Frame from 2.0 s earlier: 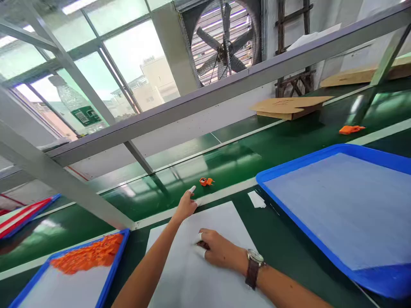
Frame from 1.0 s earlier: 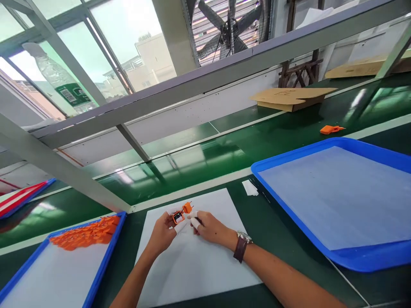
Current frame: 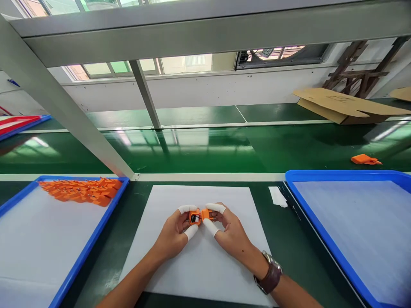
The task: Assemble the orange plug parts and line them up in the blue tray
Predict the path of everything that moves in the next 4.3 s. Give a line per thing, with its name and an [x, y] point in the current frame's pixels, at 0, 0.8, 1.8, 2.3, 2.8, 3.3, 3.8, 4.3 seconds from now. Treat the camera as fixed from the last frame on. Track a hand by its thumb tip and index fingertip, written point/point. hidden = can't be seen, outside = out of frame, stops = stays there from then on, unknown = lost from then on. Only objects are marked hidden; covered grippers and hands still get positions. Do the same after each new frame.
orange plug: [202, 216] [201, 217] [200, 220] [200, 218] [201, 216] [121, 197] [77, 210] hidden
left hand: [198, 226]/[198, 211] [198, 221]/[198, 211] [199, 227]/[200, 213] [199, 225]/[202, 209] [200, 228]/[199, 208] [120, 202]/[114, 191] [86, 211]/[80, 208] [99, 198]/[91, 185]
right hand: [208, 220]/[205, 207] [209, 224]/[205, 215] [206, 226]/[202, 218] [205, 216]/[202, 216] [208, 223]/[203, 212] [206, 230]/[203, 217] [206, 230]/[203, 220] [206, 228]/[204, 216]

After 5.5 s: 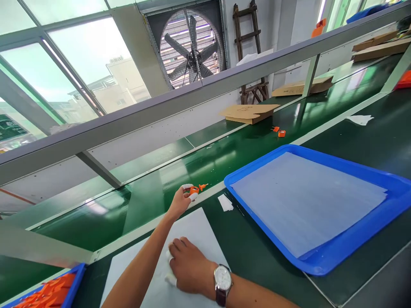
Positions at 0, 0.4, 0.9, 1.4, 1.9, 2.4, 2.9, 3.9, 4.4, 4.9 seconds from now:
orange plug: [196, 190] [146, 265] [118, 281] [122, 272] [115, 272] [126, 269] [133, 268] [134, 268] [122, 277] outside
left hand: [197, 193]/[193, 186] [162, 272]/[161, 246] [157, 273]/[159, 260] [157, 272]/[157, 262] [151, 268]/[152, 261] [160, 276]/[159, 256] [163, 277]/[162, 260] [166, 276]/[162, 260] [157, 273]/[159, 256] outside
right hand: [167, 277]/[173, 264] [176, 239]/[168, 239] [165, 263]/[159, 257] [162, 266]/[162, 256] [156, 268]/[157, 259] [166, 263]/[161, 254] [167, 266]/[159, 262] [162, 257]/[165, 264] [163, 261]/[162, 257] [172, 276]/[164, 284]

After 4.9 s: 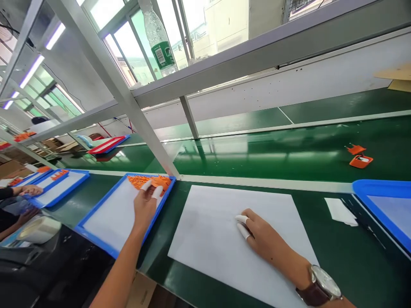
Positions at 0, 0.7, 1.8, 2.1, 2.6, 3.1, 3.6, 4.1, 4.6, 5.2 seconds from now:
orange plug: [154, 186] [134, 195] hidden hidden hidden hidden hidden hidden hidden hidden
orange plug: [360, 157] [360, 157] [360, 157] [340, 144] [364, 174] [247, 211] [226, 202] [227, 201] [230, 203] [231, 201]
left hand: [160, 187]/[154, 181] [142, 195]/[138, 190] [305, 168]/[295, 158] [297, 157]/[290, 155] [267, 184]/[266, 178] [228, 222]/[239, 208] [231, 223]/[238, 214] [229, 215]/[232, 208] [229, 214]/[232, 210] [228, 212]/[228, 207]
right hand: [247, 226]/[237, 226] [251, 232]/[240, 229] [253, 216]/[251, 218] [252, 216]/[251, 219] [254, 218]/[249, 219] [241, 214]/[239, 208] [240, 219]/[236, 204] [242, 217]/[239, 210] [236, 221]/[237, 219] [236, 216]/[237, 206]

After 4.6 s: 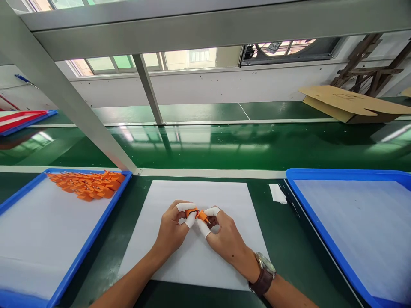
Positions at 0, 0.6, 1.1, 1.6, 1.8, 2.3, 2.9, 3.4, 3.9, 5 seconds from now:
orange plug: [198, 215] [197, 213] [200, 210] [201, 214] [201, 214] [201, 212] [202, 211] [202, 214] [201, 211] [43, 208]
left hand: [194, 214]/[197, 208] [193, 212]/[193, 206] [195, 218]/[199, 204] [196, 219]/[201, 208] [196, 220]/[201, 208] [197, 218]/[203, 208] [198, 217]/[201, 205] [197, 220]/[201, 210] [200, 220]/[202, 204] [63, 202]/[50, 200]
right hand: [201, 221]/[202, 218] [201, 216]/[203, 204] [204, 216]/[207, 202] [208, 218]/[201, 210] [207, 218]/[200, 211] [202, 216]/[199, 214] [206, 215]/[204, 209] [207, 218]/[203, 215] [216, 199]/[207, 210] [205, 221]/[199, 215]

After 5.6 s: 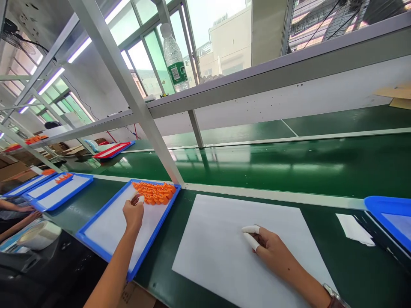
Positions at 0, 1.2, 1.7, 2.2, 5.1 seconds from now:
blue tray with rows of orange plugs: [127, 222] [127, 222] [127, 222] [127, 222] [119, 215]
empty blue tray with white liner: [66, 192] [66, 192] [66, 192] [66, 192] [98, 183]
left hand: [144, 197]/[138, 192] [217, 220]/[233, 210] [224, 225]/[232, 217] [225, 224]/[225, 224] [86, 196]/[81, 193]
right hand: [249, 237]/[241, 234] [247, 243]/[242, 245] unknown

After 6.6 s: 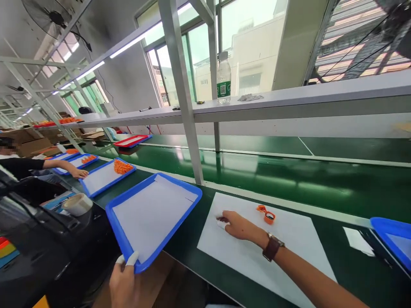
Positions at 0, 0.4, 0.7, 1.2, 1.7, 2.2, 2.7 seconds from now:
orange plug: [267, 216] [267, 216] [267, 216] [267, 216] [264, 209] [256, 219] [257, 220]
empty blue tray with white liner: [153, 216] [158, 207] [157, 207] [158, 205] stops
left hand: [137, 252]/[132, 251] [165, 238]/[158, 239] [168, 239]/[163, 241] unknown
right hand: [223, 225]/[216, 220] [298, 235]/[283, 216] [283, 226]/[280, 212] [278, 223]/[276, 209] [272, 217]/[269, 209] [263, 212]/[258, 208] [264, 217]/[263, 209]

